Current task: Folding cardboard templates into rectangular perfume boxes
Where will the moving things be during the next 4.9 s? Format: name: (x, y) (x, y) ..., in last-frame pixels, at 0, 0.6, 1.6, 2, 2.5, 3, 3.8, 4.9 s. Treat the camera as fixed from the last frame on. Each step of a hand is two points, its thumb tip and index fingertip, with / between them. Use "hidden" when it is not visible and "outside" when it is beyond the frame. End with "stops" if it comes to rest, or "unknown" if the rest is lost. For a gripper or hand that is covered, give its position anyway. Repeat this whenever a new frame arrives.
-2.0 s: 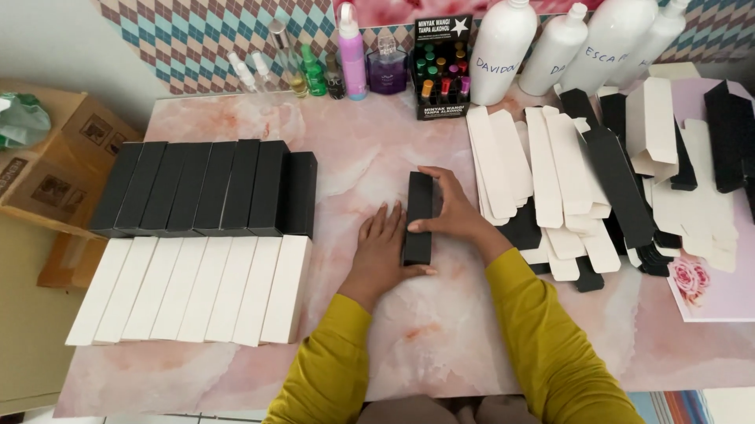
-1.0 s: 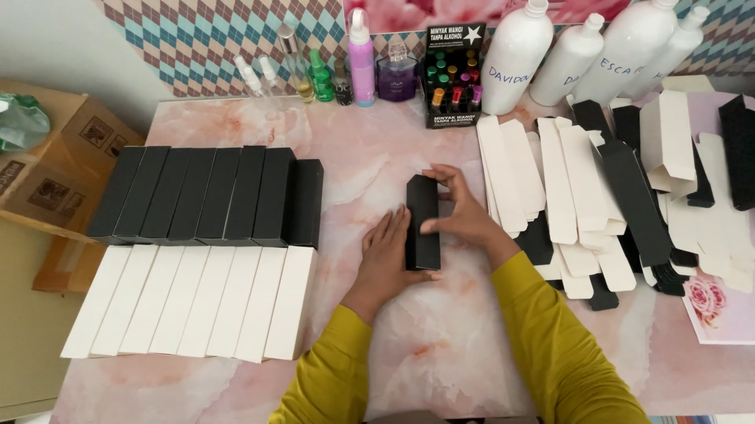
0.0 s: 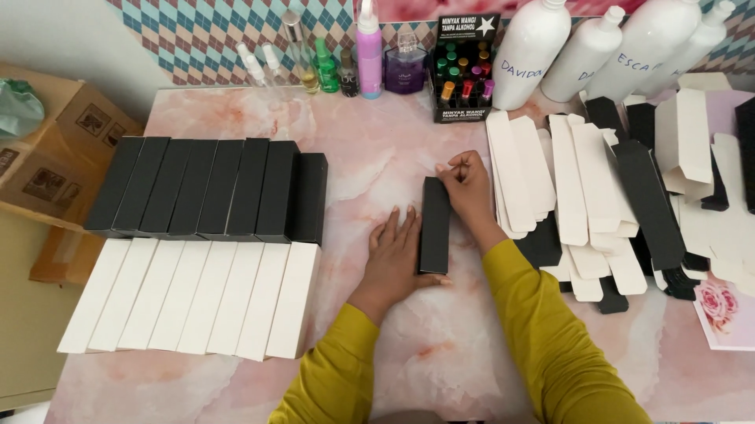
left hand: (448, 285)/(419, 216) (444, 279)/(426, 206) (448, 286)/(419, 218) (444, 290)/(434, 211) (444, 295)/(416, 221) (443, 292)/(415, 219) (439, 281)/(421, 216) (440, 283)/(440, 227)
right hand: (441, 168)/(453, 163) (448, 177)/(451, 158) (434, 178)/(447, 174) (453, 170)/(449, 171) (418, 250)/(428, 178) (427, 185)/(445, 171) (436, 200)/(458, 167) (478, 181)/(467, 177)

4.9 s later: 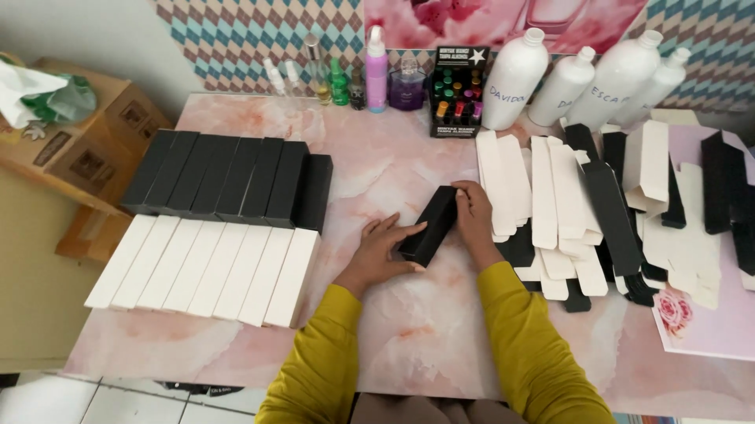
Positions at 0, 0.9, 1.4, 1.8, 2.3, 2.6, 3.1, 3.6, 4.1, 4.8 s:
black assembled perfume box: (431, 225) (358, 205) (314, 187) stops
flat black box template: (518, 246) (518, 246) (518, 246) (518, 246) (518, 246) (518, 246) (518, 246) (518, 246) (522, 242) (524, 222)
left hand: (422, 271)/(424, 223) (345, 260)/(354, 216) (310, 233)/(307, 192) (309, 230)/(304, 196) (327, 230)/(324, 191) (390, 275)/(417, 242) (435, 334)/(470, 318) (465, 330)/(490, 295) (511, 259)/(505, 233) (526, 236)/(501, 222)
right hand: (462, 187)/(452, 183) (375, 175)/(373, 164) (324, 156)/(321, 147) (321, 155)/(315, 145) (341, 190)/(362, 156) (399, 240)/(399, 208) (431, 309)/(421, 289) (455, 313)/(450, 300) (494, 279)/(493, 267) (560, 271)/(549, 263)

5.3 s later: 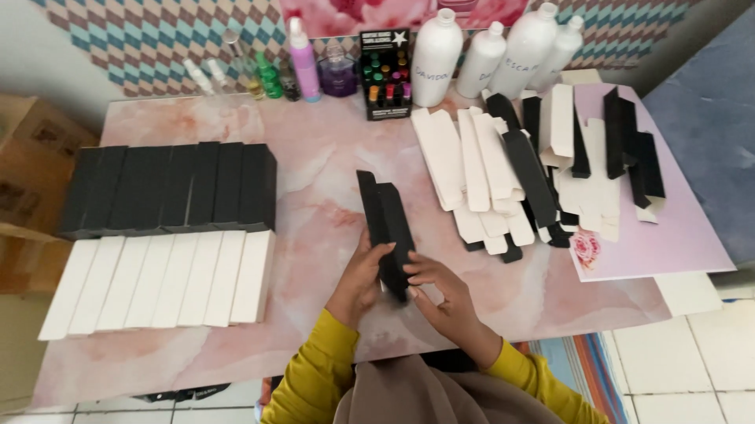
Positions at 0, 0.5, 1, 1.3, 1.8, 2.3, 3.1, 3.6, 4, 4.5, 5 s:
flat black box template: (387, 233) (372, 246) (370, 250) (373, 252) (377, 257) (375, 256) (386, 259) (526, 202) (620, 155) (598, 158) (598, 158)
white box template: (557, 125) (557, 125) (557, 125) (557, 125) (557, 125) (557, 125) (557, 125) (557, 125) (557, 125) (556, 116) (575, 151)
left hand: (393, 243)/(380, 218) (348, 249)/(361, 245) (365, 258)/(355, 257) (366, 252)/(333, 219) (371, 259)/(366, 231) (396, 290)/(366, 230) (409, 272)/(390, 235) (542, 253)/(555, 224) (619, 211)/(617, 190) (599, 168)/(570, 146) (567, 167)/(535, 141)
right hand: (410, 286)/(407, 280) (388, 264)/(394, 235) (378, 266)/(377, 253) (379, 263)/(391, 254) (381, 261)/(391, 252) (377, 207)/(392, 210) (401, 285)/(411, 248) (523, 242)/(553, 217) (616, 195)/(643, 166) (555, 154)/(569, 127) (590, 171)/(603, 153)

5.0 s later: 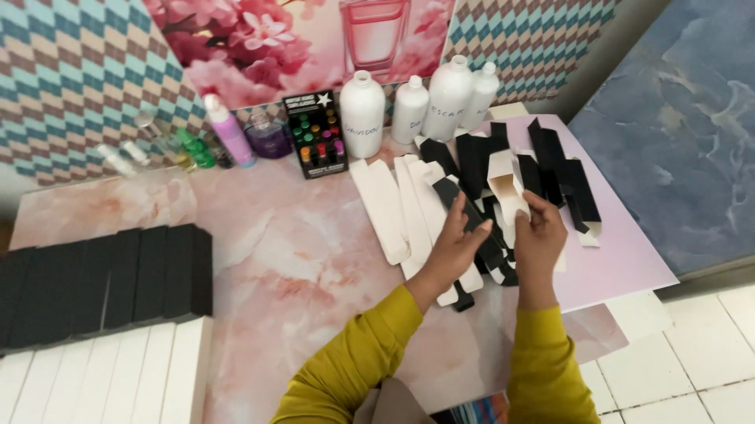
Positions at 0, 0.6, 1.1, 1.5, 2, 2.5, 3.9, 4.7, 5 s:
white box template: (507, 192) (314, 301) (324, 326) (325, 326) (324, 324) (320, 324) (306, 318) (312, 322) (313, 322)
partly folded black box template: (467, 219) (444, 241) stops
left hand: (489, 223)/(460, 195) (305, 329)/(282, 282) (324, 353)/(306, 321) (322, 358)/(309, 322) (330, 373)/(303, 319) (330, 369)/(301, 318) (304, 353)/(282, 317) (308, 360)/(298, 325) (317, 369)/(296, 325)
right hand: (520, 214)/(528, 196) (342, 370)/(322, 361) (326, 354)/(321, 343) (320, 313)/(317, 296) (319, 350)/(320, 295) (305, 314)/(334, 250) (311, 370)/(310, 337) (300, 300)/(294, 281) (310, 318)/(312, 286)

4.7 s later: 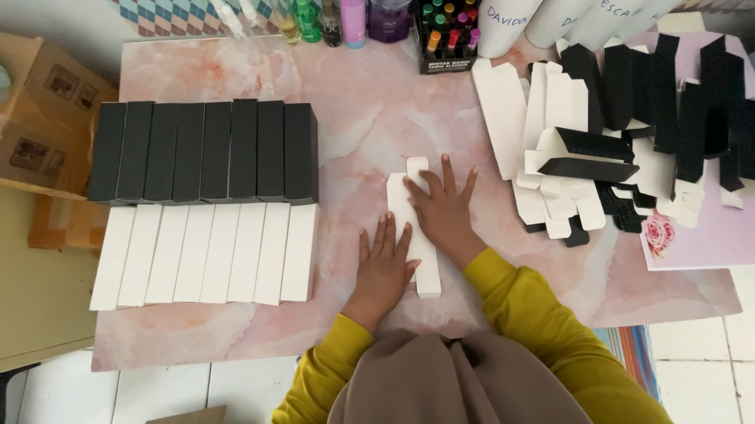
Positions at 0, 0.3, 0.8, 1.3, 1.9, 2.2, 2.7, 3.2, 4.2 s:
white box template: (413, 225) (414, 226) (414, 226) (413, 225) (419, 232) (421, 233) (418, 228) (434, 219) (436, 222)
left hand: (418, 260)/(408, 226) (427, 269)/(408, 225) (426, 271)/(407, 225) (425, 270)/(407, 225) (430, 275)/(412, 228) (430, 271)/(406, 221) (419, 237)/(395, 198) (429, 202)/(428, 197) (415, 195)/(430, 190)
right hand: (409, 202)/(406, 182) (417, 221)/(422, 190) (421, 223)/(439, 184) (425, 190)/(441, 161) (437, 301)/(441, 262) (445, 275)/(452, 241) (426, 272)/(425, 250) (445, 200)/(449, 203) (437, 204)/(451, 161)

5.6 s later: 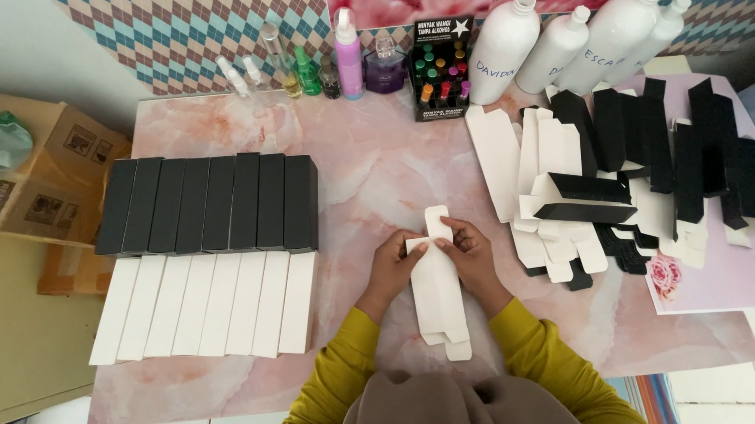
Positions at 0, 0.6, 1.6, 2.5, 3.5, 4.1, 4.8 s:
white box template: (438, 286) (431, 289) (433, 290) (431, 294) (408, 216) (416, 215) (404, 208)
left hand: (424, 245)/(422, 237) (420, 244)/(417, 234) (413, 242)/(418, 220) (425, 250)/(424, 234) (410, 238)/(404, 216) (421, 244)/(421, 224) (411, 240)/(406, 215)
right hand: (439, 243)/(446, 222) (440, 239)/(453, 253) (423, 256)/(439, 216) (441, 242)/(446, 236) (420, 270)/(422, 234) (427, 249)/(428, 240) (416, 269)/(423, 235)

